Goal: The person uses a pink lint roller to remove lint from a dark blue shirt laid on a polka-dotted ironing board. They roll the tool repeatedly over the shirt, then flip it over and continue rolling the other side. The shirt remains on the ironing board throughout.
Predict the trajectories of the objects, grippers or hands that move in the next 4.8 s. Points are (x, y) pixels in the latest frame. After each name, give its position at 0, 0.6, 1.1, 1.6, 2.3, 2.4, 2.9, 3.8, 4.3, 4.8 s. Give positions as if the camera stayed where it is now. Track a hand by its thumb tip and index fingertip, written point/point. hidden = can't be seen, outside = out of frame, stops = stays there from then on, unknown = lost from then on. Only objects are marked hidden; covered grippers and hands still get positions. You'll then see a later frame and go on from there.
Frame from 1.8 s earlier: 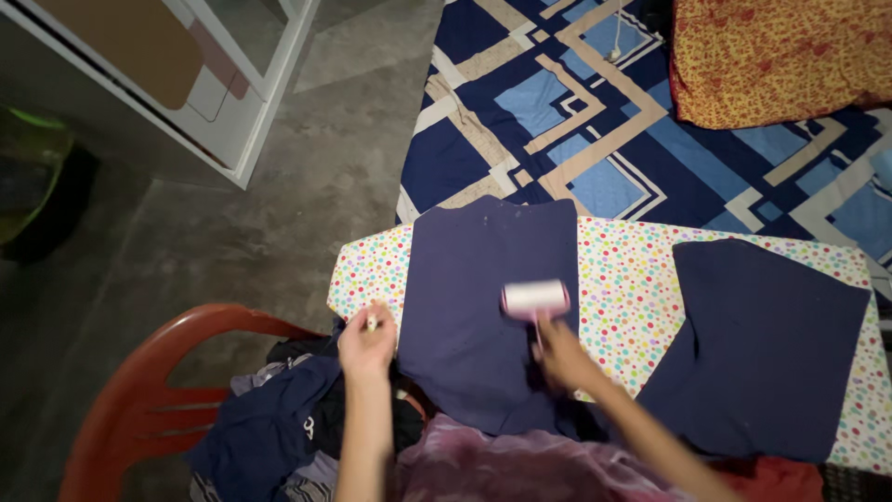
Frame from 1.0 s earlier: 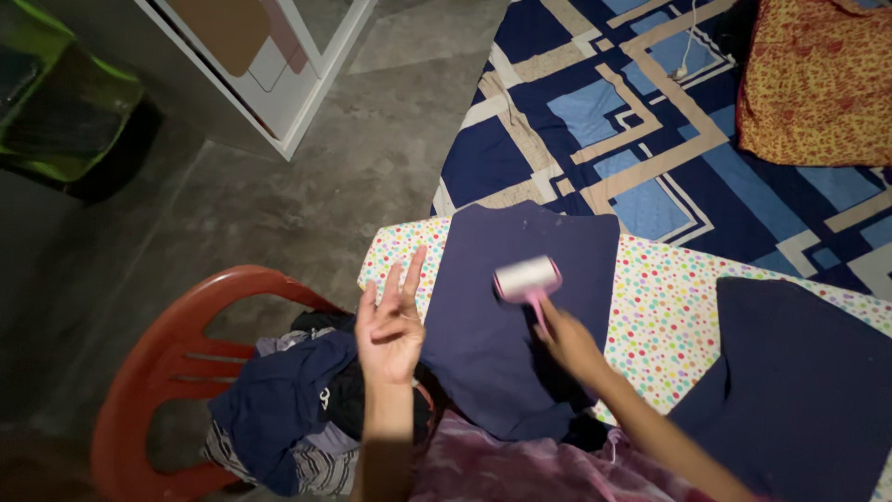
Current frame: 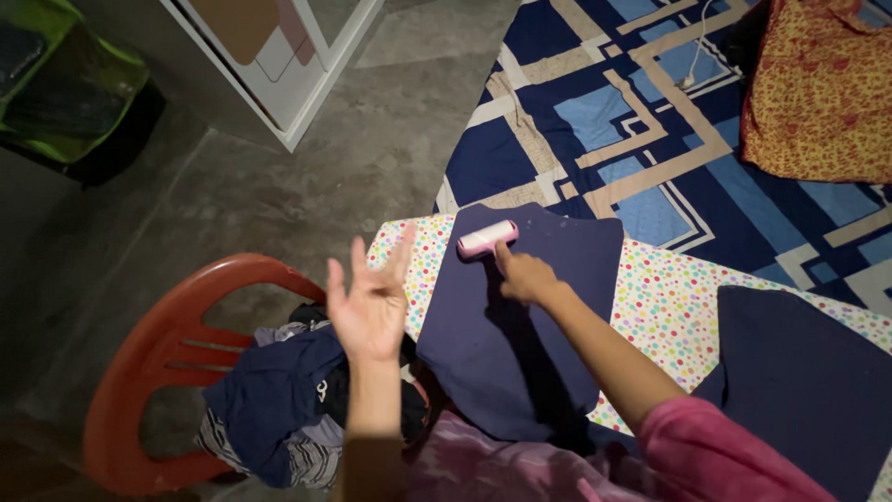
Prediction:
pink lint roller: (489, 243) (513, 319) (484, 317) (436, 261) (505, 286) (493, 241) (525, 365) (566, 355) (585, 244) (598, 289)
left hand: (329, 261)/(354, 227) (314, 296)/(353, 246) (383, 280)/(371, 247) (433, 281)/(390, 223) (472, 311)/(463, 283) (476, 304)/(477, 289) (427, 225)/(425, 199) (476, 237)/(489, 234) (495, 253)/(507, 236) (526, 254)/(507, 210)
right hand: (509, 293)/(501, 250) (541, 376)/(521, 322) (516, 383)/(495, 324) (465, 306)/(451, 268) (513, 316)/(518, 294) (500, 269)/(504, 251) (537, 398)/(544, 368) (565, 396)/(583, 371) (583, 282)/(599, 261) (592, 324)/(607, 303)

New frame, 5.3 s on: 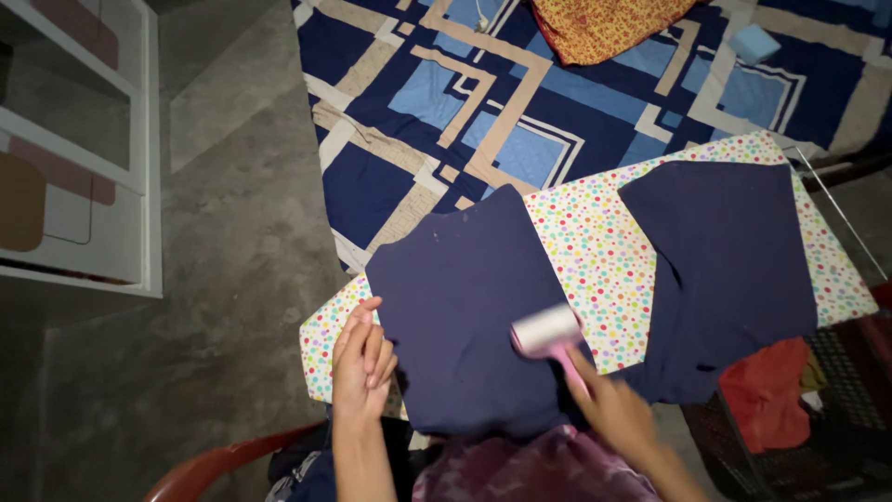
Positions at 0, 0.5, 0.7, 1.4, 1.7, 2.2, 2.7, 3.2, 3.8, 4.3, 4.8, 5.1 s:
pink lint roller: (551, 339) (510, 219) (517, 242) (542, 308) (556, 330) (498, 273) (492, 266) (514, 364) (445, 282) (453, 299) (492, 384) (435, 298)
dark blue garment: (471, 312) (471, 312) (469, 312) (471, 325) (473, 332) (456, 347) stops
left hand: (369, 315)/(382, 298) (426, 319)/(408, 292) (415, 358)/(385, 322) (403, 414)/(406, 382) (412, 415)/(400, 385) (324, 313)/(334, 286) (310, 338)/(326, 308) (275, 380)/(282, 333) (359, 364)/(352, 333) (391, 385)/(331, 359) (406, 409)/(402, 377) (359, 402)/(376, 371)
right hand: (568, 378)/(566, 343) (525, 268)/(529, 229) (547, 298)/(537, 257) (578, 381)/(569, 324) (586, 392)/(576, 332) (512, 318)/(511, 277) (503, 304)/(504, 272) (531, 404)/(526, 359) (455, 314)/(454, 291) (474, 336)/(465, 298) (506, 416)/(498, 371) (453, 332)/(447, 299)

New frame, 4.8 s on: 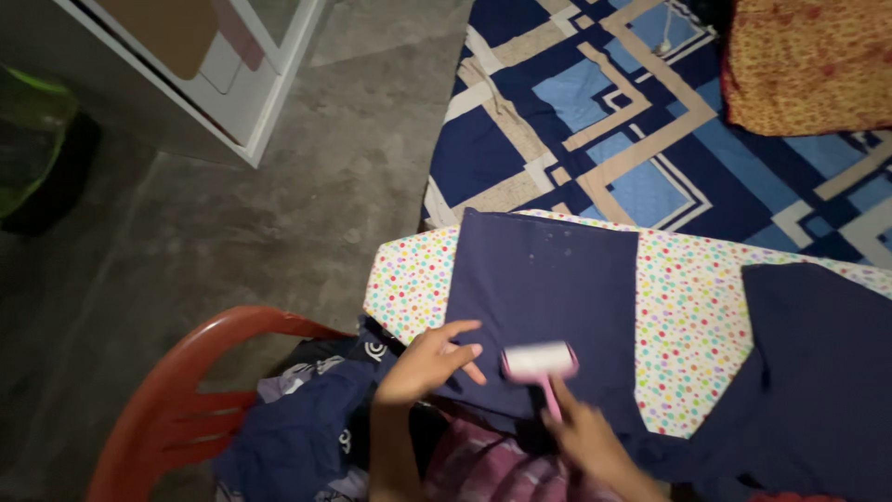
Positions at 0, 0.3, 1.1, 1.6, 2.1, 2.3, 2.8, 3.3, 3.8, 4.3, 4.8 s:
pink lint roller: (541, 368) (522, 268) (491, 222) (514, 361) (476, 263) (582, 318) (459, 319) (610, 333) (549, 325) (505, 283) (637, 327)
left hand: (479, 346)/(479, 318) (458, 316)/(477, 298) (407, 288)/(375, 265) (429, 304)/(444, 290) (427, 287)/(448, 279) (351, 286)/(353, 259) (456, 279)/(410, 239) (407, 304)/(383, 270) (492, 306)/(484, 274) (528, 289)/(535, 265) (394, 246)/(395, 234)
right hand: (543, 402)/(551, 360) (526, 306)/(531, 274) (490, 263)/(499, 233) (519, 414)/(526, 360) (511, 305)/(495, 267) (632, 333)/(598, 308) (501, 336)/(472, 313) (642, 340)/(620, 324) (594, 343)/(573, 319) (529, 320)/(516, 296) (691, 350)/(649, 317)

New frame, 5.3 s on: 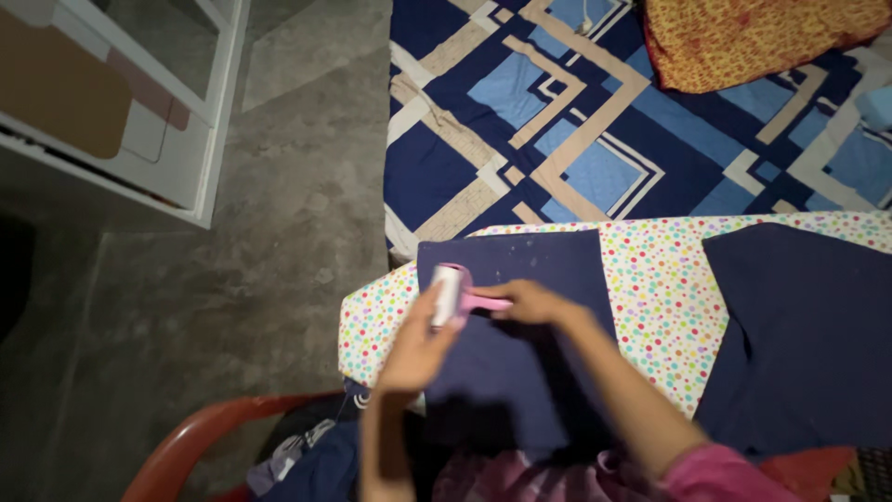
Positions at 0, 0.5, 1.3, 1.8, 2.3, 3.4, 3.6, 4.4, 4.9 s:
pink lint roller: (454, 297) (473, 300) (470, 279) (607, 292) (525, 241) (562, 389) (557, 327) (549, 365) (510, 343)
left hand: (453, 320)/(439, 283) (434, 301)/(431, 279) (413, 303)/(369, 250) (330, 322)/(314, 299) (409, 281)/(416, 277) (318, 346)/(338, 351) (368, 348)/(366, 322) (409, 341)/(418, 339) (359, 396)/(347, 353)
right hand: (501, 318)/(480, 295) (521, 310)/(500, 292) (511, 297)/(487, 271) (660, 306)/(621, 281) (537, 283)/(541, 249) (569, 438)/(574, 390) (564, 368)/(570, 330) (558, 404)/(558, 361) (518, 383)/(521, 351)

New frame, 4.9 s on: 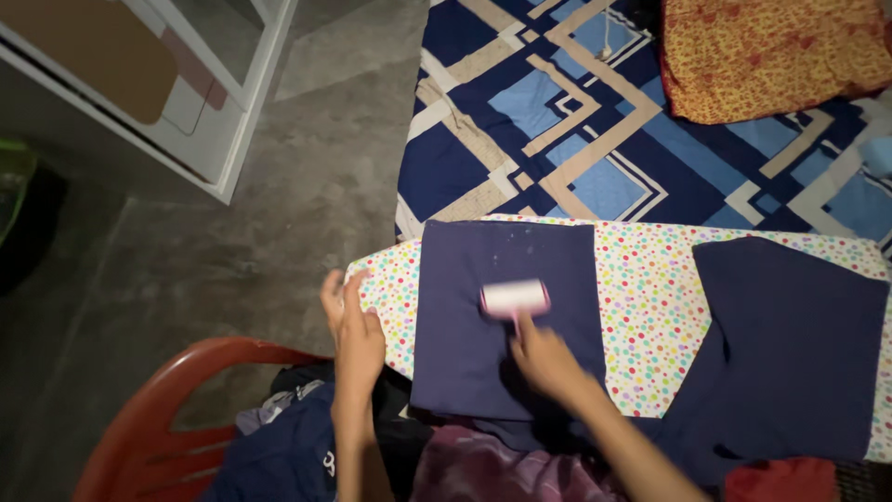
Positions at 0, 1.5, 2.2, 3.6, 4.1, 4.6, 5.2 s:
pink lint roller: (516, 303) (457, 241) (438, 231) (540, 326) (562, 339) (449, 348) (507, 322)
left hand: (371, 311)/(366, 268) (394, 320)/(345, 263) (384, 280)/(386, 264) (432, 263)/(428, 220) (436, 280)/(437, 246) (480, 273)/(473, 287) (423, 282)/(428, 255)
right hand: (519, 340)/(525, 312) (459, 276)/(466, 258) (445, 265)/(448, 249) (571, 327)/(545, 320) (616, 345)/(578, 336) (494, 355)/(463, 335) (537, 333)/(520, 319)

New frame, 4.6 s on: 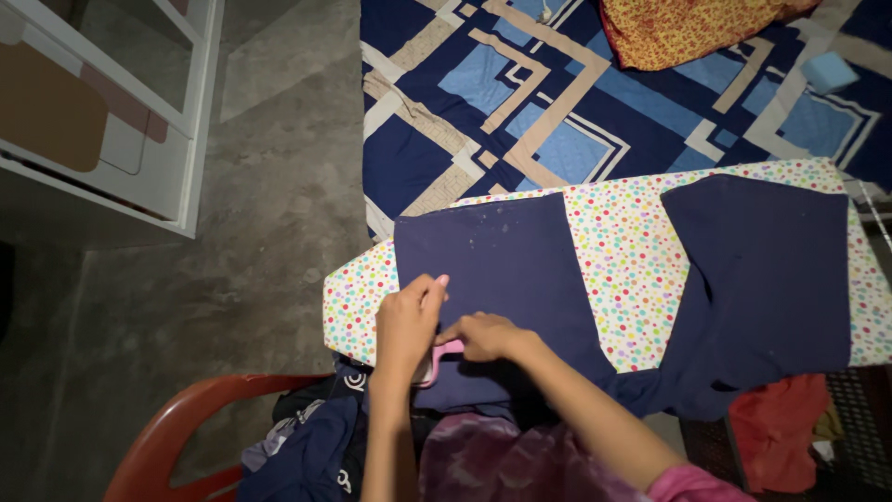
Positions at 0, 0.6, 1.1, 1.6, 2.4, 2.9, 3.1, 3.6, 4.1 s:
pink lint roller: (433, 356) (486, 317) (531, 325) (403, 238) (497, 217) (560, 321) (544, 227) (579, 346) (541, 207)
left hand: (443, 280)/(439, 294) (389, 300)/(389, 272) (396, 311)/(352, 257) (412, 312)/(364, 257) (444, 298)/(450, 289) (431, 281)/(437, 258) (448, 293)/(451, 255) (446, 292)/(449, 294) (447, 290)/(442, 285)
right hand: (479, 353)/(446, 340) (517, 322)/(497, 312) (569, 338)/(537, 318) (428, 268)/(415, 243) (516, 250)/(510, 220) (559, 366)/(570, 323) (543, 263)/(550, 230) (583, 392)/(591, 343) (535, 243)/(547, 216)

